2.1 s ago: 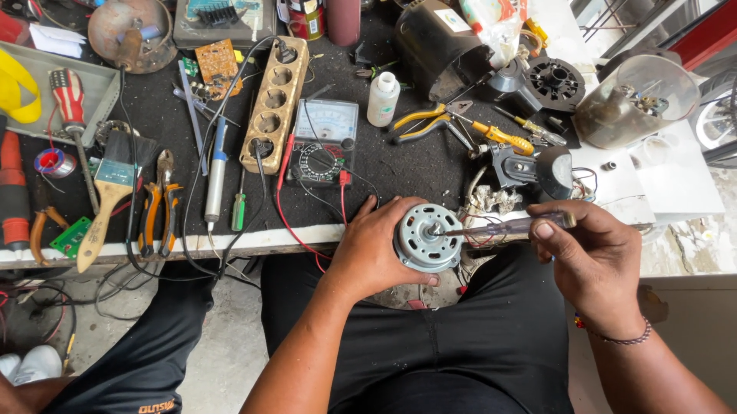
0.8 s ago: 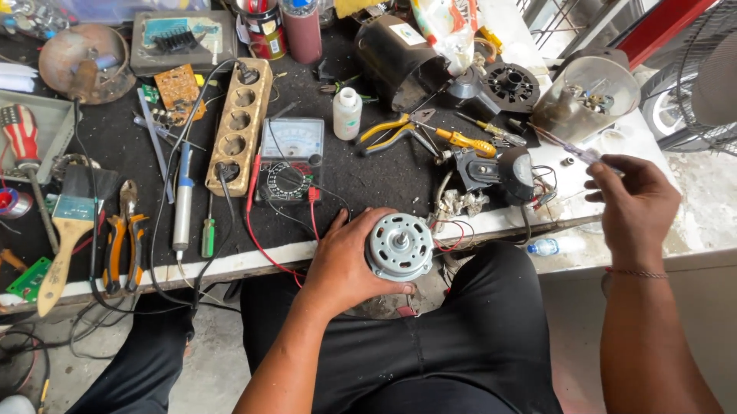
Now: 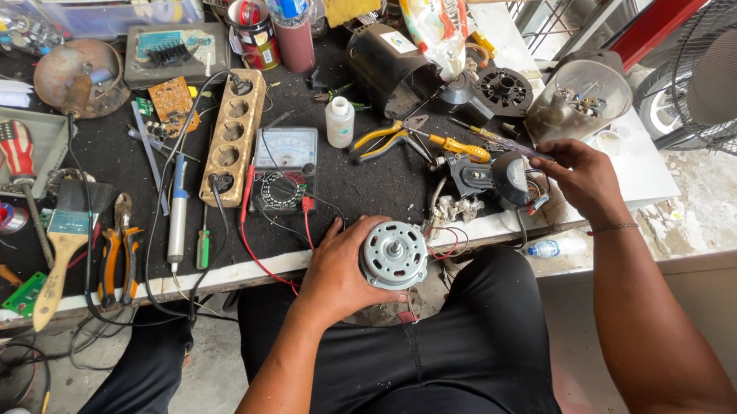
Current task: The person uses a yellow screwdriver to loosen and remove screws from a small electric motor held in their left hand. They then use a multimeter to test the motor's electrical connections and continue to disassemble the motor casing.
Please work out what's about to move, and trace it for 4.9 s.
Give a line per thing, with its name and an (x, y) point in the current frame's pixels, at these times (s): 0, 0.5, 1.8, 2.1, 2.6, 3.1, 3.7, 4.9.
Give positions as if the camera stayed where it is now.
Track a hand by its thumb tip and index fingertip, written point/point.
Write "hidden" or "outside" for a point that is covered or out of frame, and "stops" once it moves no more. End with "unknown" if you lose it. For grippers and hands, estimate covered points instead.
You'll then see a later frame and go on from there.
clear-handled screwdriver: (509, 144) (489, 135) stops
left hand: (406, 302)/(391, 225) (406, 302)/(392, 226) (405, 298)/(390, 224) (401, 299)/(391, 223) (402, 308)/(388, 206) (427, 294)/(380, 224) (419, 292)/(381, 224) (423, 290)/(380, 225)
right hand: (533, 162)/(540, 152) (525, 164)/(526, 157) (400, 306)/(406, 224) (398, 305)/(406, 218) (398, 301)/(409, 216) (400, 303)/(415, 212) (397, 302)/(415, 217) (399, 61)/(412, 67)

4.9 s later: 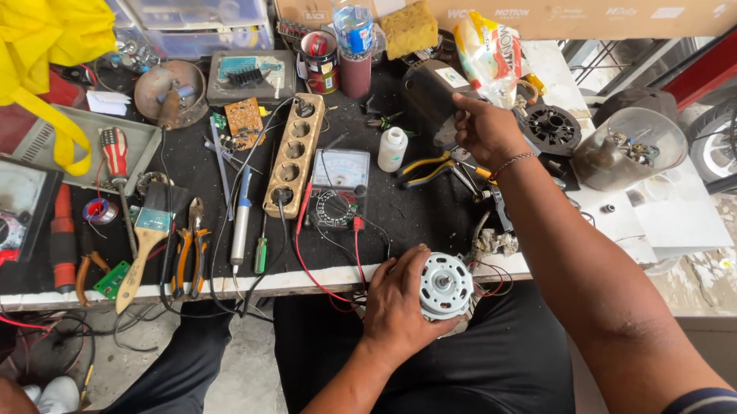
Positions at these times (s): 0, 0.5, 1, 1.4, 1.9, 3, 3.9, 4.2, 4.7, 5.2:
black plastic motor cover with white label: (438, 98) (433, 57) (483, 27) (435, 39) (413, 88) (407, 97) stops
crumpled printed plastic bag: (488, 58) (488, 58) (488, 58) (488, 58) (488, 58) (480, 53) (467, 44) stops
small grey gearbox with shaft: hidden hidden hidden hidden hidden hidden (506, 100) (502, 102) (521, 86) (496, 135)
right hand: (453, 96)/(465, 103) (487, 46)/(490, 59) (557, 5)/(576, 1) (471, 38)/(483, 49) (440, 88)/(443, 96) (483, 75)/(486, 61) (523, 17)/(521, 26) (489, 103)/(519, 106) (502, 86)/(523, 74) (497, 162)/(488, 126)

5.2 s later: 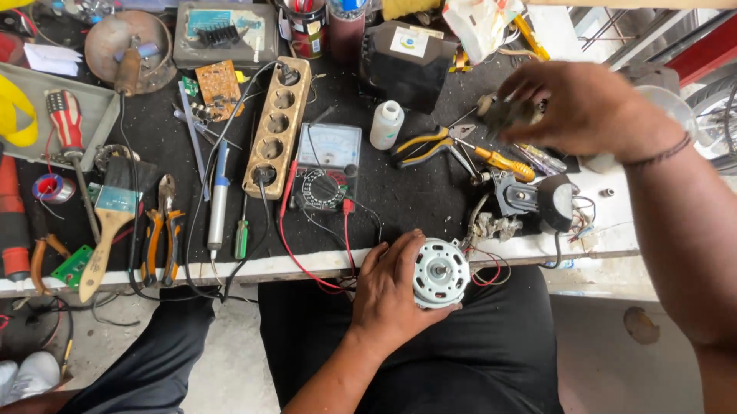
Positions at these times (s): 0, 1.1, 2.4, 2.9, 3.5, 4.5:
small grey gearbox with shaft: (504, 113) (433, 194) stops
right hand: (503, 143)/(496, 101) (484, 224)/(467, 182) (456, 310)/(455, 288) (470, 322)/(462, 299) (450, 217)/(429, 177) (511, 206)/(506, 182)

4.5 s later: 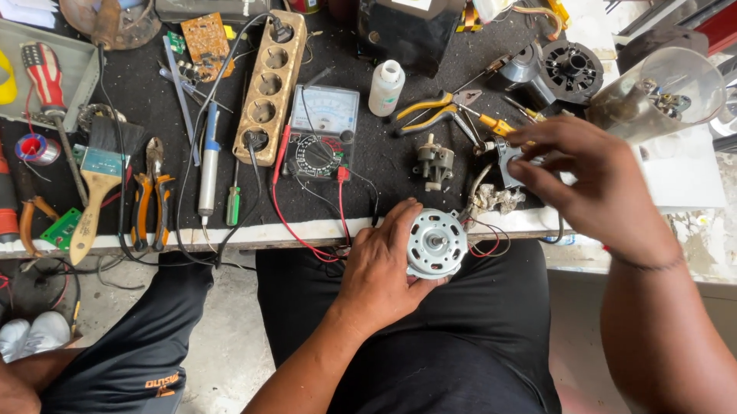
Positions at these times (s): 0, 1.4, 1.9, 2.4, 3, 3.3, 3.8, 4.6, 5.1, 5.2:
left hand: (444, 280)/(420, 208) (442, 282)/(418, 209) (441, 280)/(416, 208) (439, 283)/(416, 209) (437, 277)/(415, 210) (445, 279)/(415, 211) (455, 277)/(423, 212) (446, 295)/(426, 216) (444, 306)/(432, 218) (441, 301)/(431, 219)

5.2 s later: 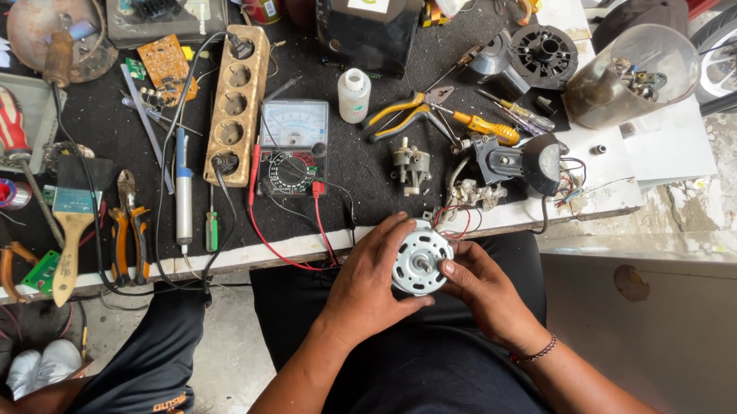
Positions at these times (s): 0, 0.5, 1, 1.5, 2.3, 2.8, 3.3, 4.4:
small wired component with metal tab: hidden (444, 217) (420, 195) (491, 217) (487, 209) (487, 209) hidden hidden
left hand: (430, 305)/(411, 226) (430, 293)/(411, 223) (431, 296)/(409, 223) (435, 297)/(407, 224) (439, 289)/(407, 223) (441, 293)/(410, 216) (442, 290)/(408, 216) (438, 294)/(408, 219)
right hand: (448, 264)/(444, 254) (454, 216)/(469, 193) (454, 190)/(452, 179) (495, 226)/(499, 210) (424, 308)/(450, 235) (428, 289)/(439, 223) (457, 258)/(461, 204) (425, 199)/(417, 146)

